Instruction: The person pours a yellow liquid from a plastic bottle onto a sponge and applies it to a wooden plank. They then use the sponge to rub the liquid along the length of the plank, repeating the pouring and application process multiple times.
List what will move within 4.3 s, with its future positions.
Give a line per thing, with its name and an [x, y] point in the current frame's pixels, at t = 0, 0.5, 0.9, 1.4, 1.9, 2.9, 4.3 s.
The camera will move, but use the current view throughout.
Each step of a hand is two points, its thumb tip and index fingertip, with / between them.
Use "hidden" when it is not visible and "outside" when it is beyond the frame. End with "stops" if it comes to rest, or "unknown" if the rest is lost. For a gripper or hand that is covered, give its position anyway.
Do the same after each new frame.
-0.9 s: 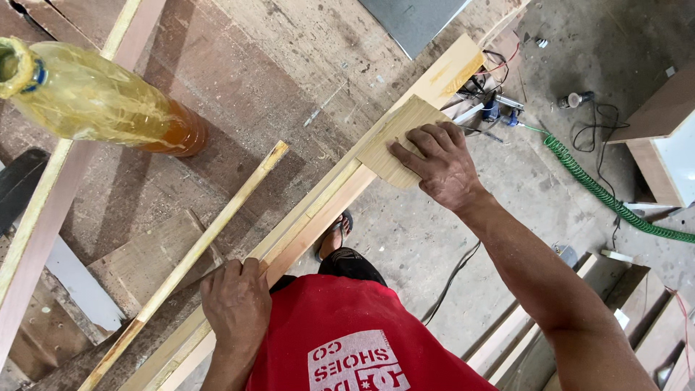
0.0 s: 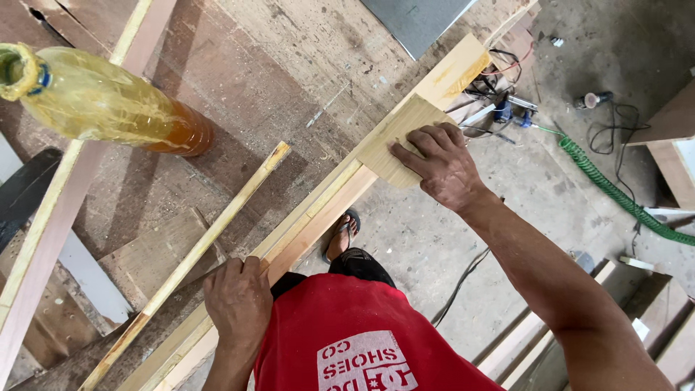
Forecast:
plastic bottle of yellow glue: [114, 105] [114, 105] [114, 105] [114, 105] [115, 81] [319, 142] [302, 146]
flat wooden glue spreader: [405, 141] [420, 157] [493, 155] [491, 215] [506, 235] [493, 243] [439, 226]
left hand: [262, 272]/[258, 273] [261, 271]/[251, 267] [261, 269]/[246, 250] [179, 161]/[50, 152] [175, 93]/[64, 102] [320, 163]/[288, 69] [320, 112]/[374, 86]
right hand: [416, 160]/[392, 144] [457, 180]/[420, 156] [503, 174]/[503, 136] [502, 226]/[505, 196] [506, 255]/[509, 225] [507, 268]/[507, 228] [442, 243]/[450, 269]

